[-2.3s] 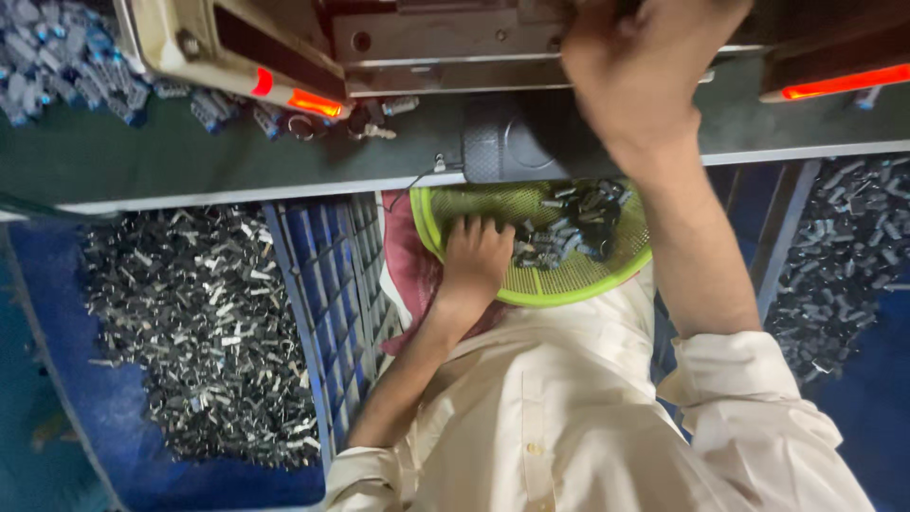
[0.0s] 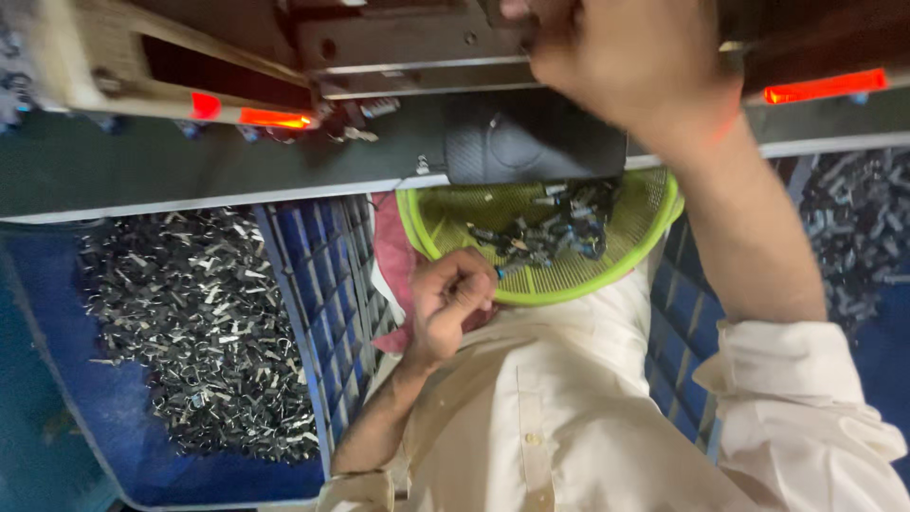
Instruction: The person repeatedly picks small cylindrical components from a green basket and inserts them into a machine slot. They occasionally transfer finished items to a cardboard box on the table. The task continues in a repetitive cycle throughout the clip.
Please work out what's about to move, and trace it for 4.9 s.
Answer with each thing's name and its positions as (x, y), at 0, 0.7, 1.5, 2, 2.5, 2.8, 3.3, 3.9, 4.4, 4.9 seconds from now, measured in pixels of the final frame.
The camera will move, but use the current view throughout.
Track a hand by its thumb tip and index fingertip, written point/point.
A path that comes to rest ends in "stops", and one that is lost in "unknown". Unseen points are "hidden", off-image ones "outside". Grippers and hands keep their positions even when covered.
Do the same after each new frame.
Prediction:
grey lock cylinder with blue tip: hidden (506, 270) (582, 231) hidden hidden hidden hidden hidden hidden hidden
grey lock cylinder with blue tip: hidden hidden hidden (551, 266) (539, 275) (532, 287) (542, 280) (515, 276) hidden hidden
left hand: (480, 276)/(481, 290) (489, 289)/(479, 276) (387, 293)/(386, 280) (542, 268)/(548, 262) (529, 284)/(548, 267) (524, 286)/(542, 272) (544, 283)/(550, 270) (511, 262)/(526, 282) (507, 243)/(499, 208) (489, 265)/(486, 257)
right hand: (567, 13)/(542, 7) (505, 271)/(501, 250) (578, 231)/(603, 201) unknown

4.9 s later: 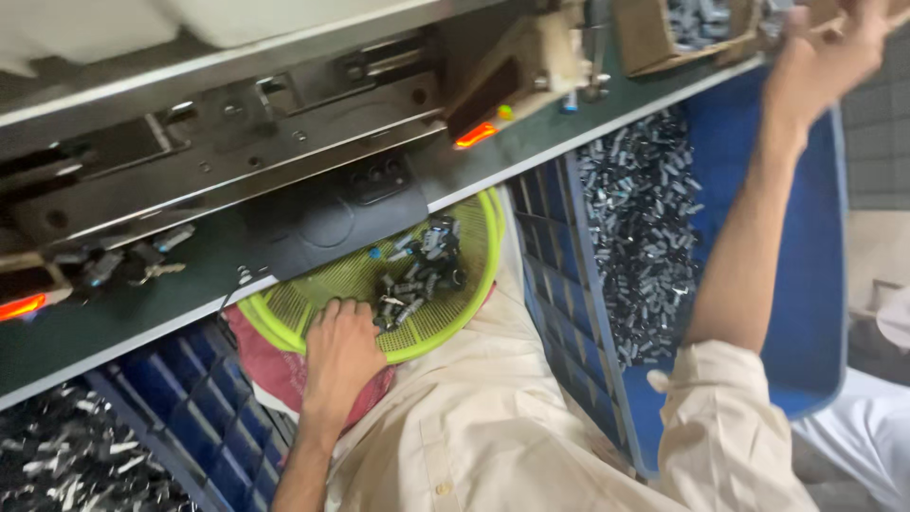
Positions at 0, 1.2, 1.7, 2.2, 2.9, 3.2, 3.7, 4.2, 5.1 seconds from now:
grey lock cylinder with blue tip: hidden (418, 290) (411, 173) (359, 146) (273, 100) hidden hidden hidden hidden
grey lock cylinder with blue tip: hidden hidden hidden hidden (425, 287) (430, 287) (425, 202) (300, 80) (278, 87)
black-headed keys on ring: hidden hidden hidden hidden (384, 296) (376, 313) hidden hidden hidden
left hand: (373, 327)/(367, 321) (381, 321)/(369, 313) (392, 317)/(383, 309) (455, 247)/(462, 225) (394, 300)/(375, 282) (400, 306)/(391, 293) (305, 382)/(298, 337) (409, 291)/(406, 256) (382, 310)/(373, 306)
right hand: outside (414, 298)/(418, 277) (363, 197)/(387, 169) unknown

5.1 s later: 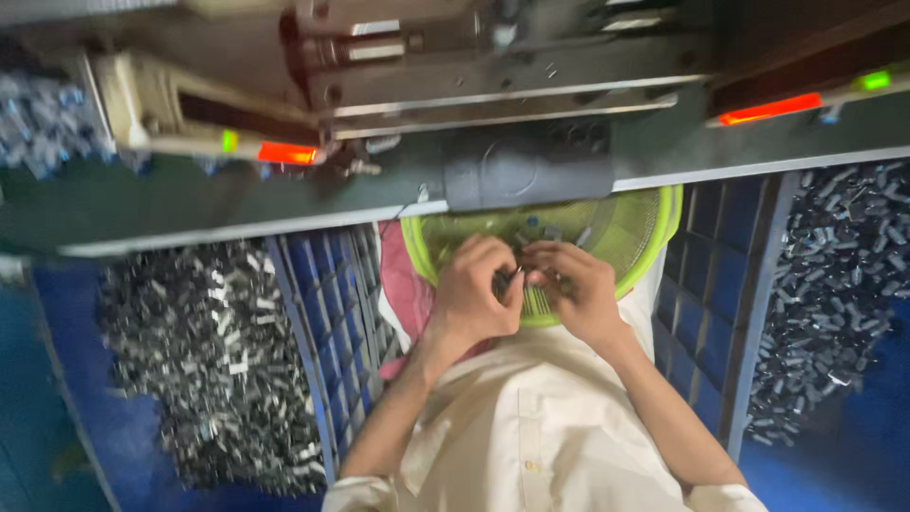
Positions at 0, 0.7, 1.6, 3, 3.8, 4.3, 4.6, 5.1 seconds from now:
grey lock cylinder with blue tip: (523, 273) (546, 269) (500, 24) hidden hidden hidden hidden hidden
grey lock cylinder with blue tip: hidden hidden hidden (521, 266) (502, 29) (502, 29) (502, 29) hidden
grey lock cylinder with blue tip: hidden hidden hidden hidden hidden (533, 280) (543, 276) (565, 94)
left hand: (516, 275)/(509, 268) (508, 283)/(497, 279) (458, 313)/(454, 294) (293, 386)/(257, 367) (528, 270)/(536, 259) (521, 291)/(516, 273) (515, 290)/(530, 280) (486, 290)/(484, 274)
right hand: (535, 274)/(531, 259) (538, 271)/(569, 262) outside/(525, 8) (526, 261)/(532, 246) (586, 137)/(562, 121) (536, 282)/(533, 268) (549, 280)/(560, 265) (542, 102)/(578, 88)

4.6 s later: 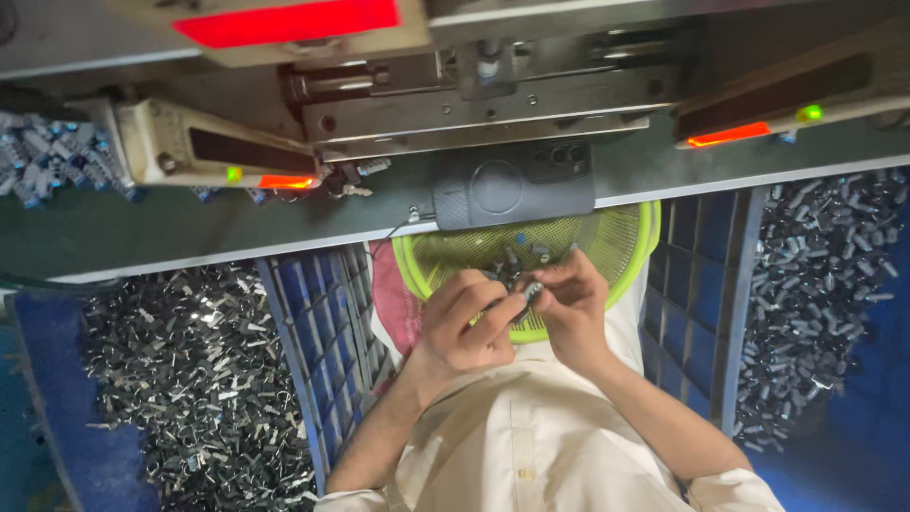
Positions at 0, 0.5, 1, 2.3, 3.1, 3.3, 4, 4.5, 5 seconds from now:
grey lock cylinder with blue tip: (532, 292) (546, 122) (492, 62) hidden hidden hidden hidden hidden hidden
grey lock cylinder with blue tip: hidden hidden hidden (557, 221) (481, 63) (481, 63) hidden hidden hidden
grey lock cylinder with blue tip: hidden hidden hidden hidden hidden hidden (525, 293) (523, 299) (527, 100)
left hand: (506, 306)/(520, 296) (477, 307)/(475, 291) (478, 319)/(479, 323) (454, 281)/(436, 291) (517, 276)/(495, 286) (481, 291)/(462, 301) (506, 318)/(494, 290) (493, 320)/(502, 299) (461, 296)/(463, 281)
right hand: (537, 295)/(548, 280) (525, 129)/(558, 116) (540, 130)/(526, 99) (552, 232)/(562, 232) (530, 177)/(546, 206) (524, 282)/(518, 266) (527, 303)/(545, 284) (520, 302)/(540, 288) (551, 106)/(555, 121)

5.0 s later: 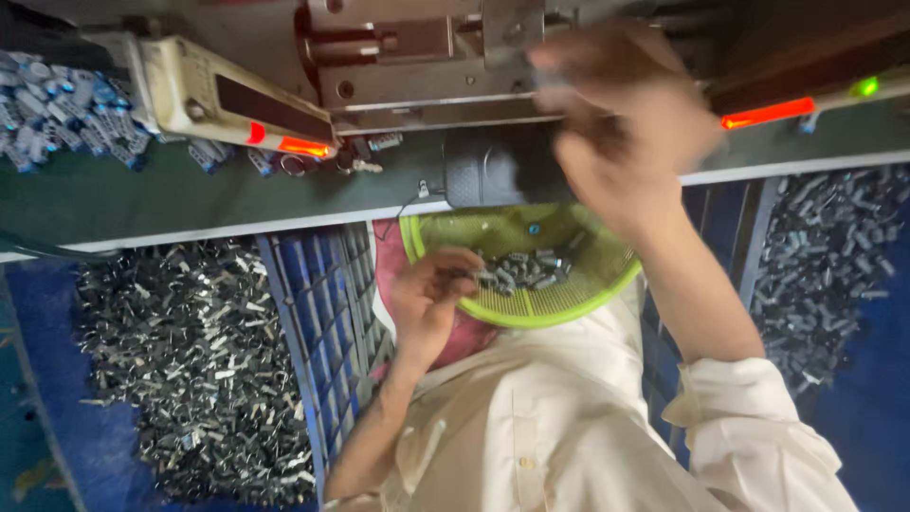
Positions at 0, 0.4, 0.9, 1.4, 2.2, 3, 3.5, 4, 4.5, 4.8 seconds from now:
grey lock cylinder with blue tip: (547, 75) (527, 22) (526, 30) (526, 30) hidden hidden hidden hidden hidden hidden
grey lock cylinder with blue tip: hidden hidden (494, 276) (529, 265) (508, 36) (485, 51) hidden hidden hidden hidden
grey lock cylinder with blue tip: hidden hidden hidden hidden hidden hidden (571, 298) (535, 269) (544, 269) (589, 231)
left hand: (466, 278)/(469, 263) (447, 297)/(469, 297) (467, 276)/(467, 271) (502, 282)/(494, 277) (557, 284)/(552, 274) (553, 299)/(570, 263) (565, 305)/(569, 289) (542, 281)/(530, 257) (531, 282)/(527, 271) (464, 274)/(467, 262)
right hand: (574, 81)/(578, 96) (557, 22)/(542, 19) (486, 272)/(488, 254) (527, 260)/(549, 248) (551, 54)/(533, 38) (599, 268)/(592, 253) (586, 279)/(566, 261) (551, 278)/(552, 264) (556, 267)/(571, 252) (580, 246)/(599, 212)

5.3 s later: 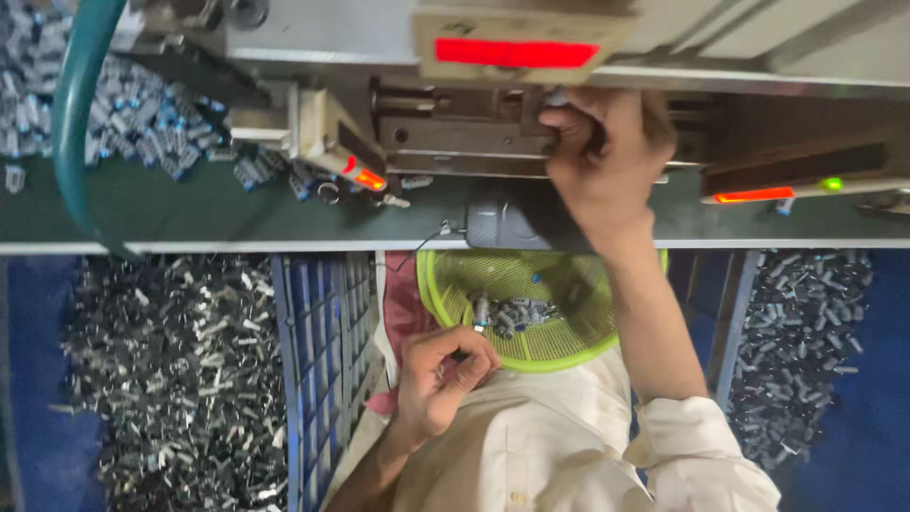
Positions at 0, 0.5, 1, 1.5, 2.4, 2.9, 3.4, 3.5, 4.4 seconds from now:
green mesh basket: (529, 304) (529, 304) (529, 304) (529, 304) (530, 307) (489, 272) (469, 280) (470, 277) (515, 290)
red patterned cloth: (404, 313) (404, 313) (404, 313) (404, 313) (404, 313) (457, 328) (499, 346) (497, 345) (418, 348)
grey lock cylinder with blue tip: hidden hidden (528, 311) (586, 234) (552, 107) (552, 107) hidden hidden hidden
left hand: (485, 360)/(483, 366) (478, 360)/(479, 355) (506, 325)/(495, 313) (401, 353)/(421, 323) (466, 344)/(468, 324) (517, 357)/(524, 342) (539, 348)/(551, 343) (544, 351)/(560, 340) (491, 346)/(506, 333)
right hand: (571, 99)/(582, 88) (497, 350)/(494, 300) (534, 317)/(555, 303) (586, 235)/(631, 214) (537, 296)/(538, 288) (559, 300)/(551, 281) (534, 302)/(536, 295) (534, 304)/(535, 295) (556, 358)/(542, 331)

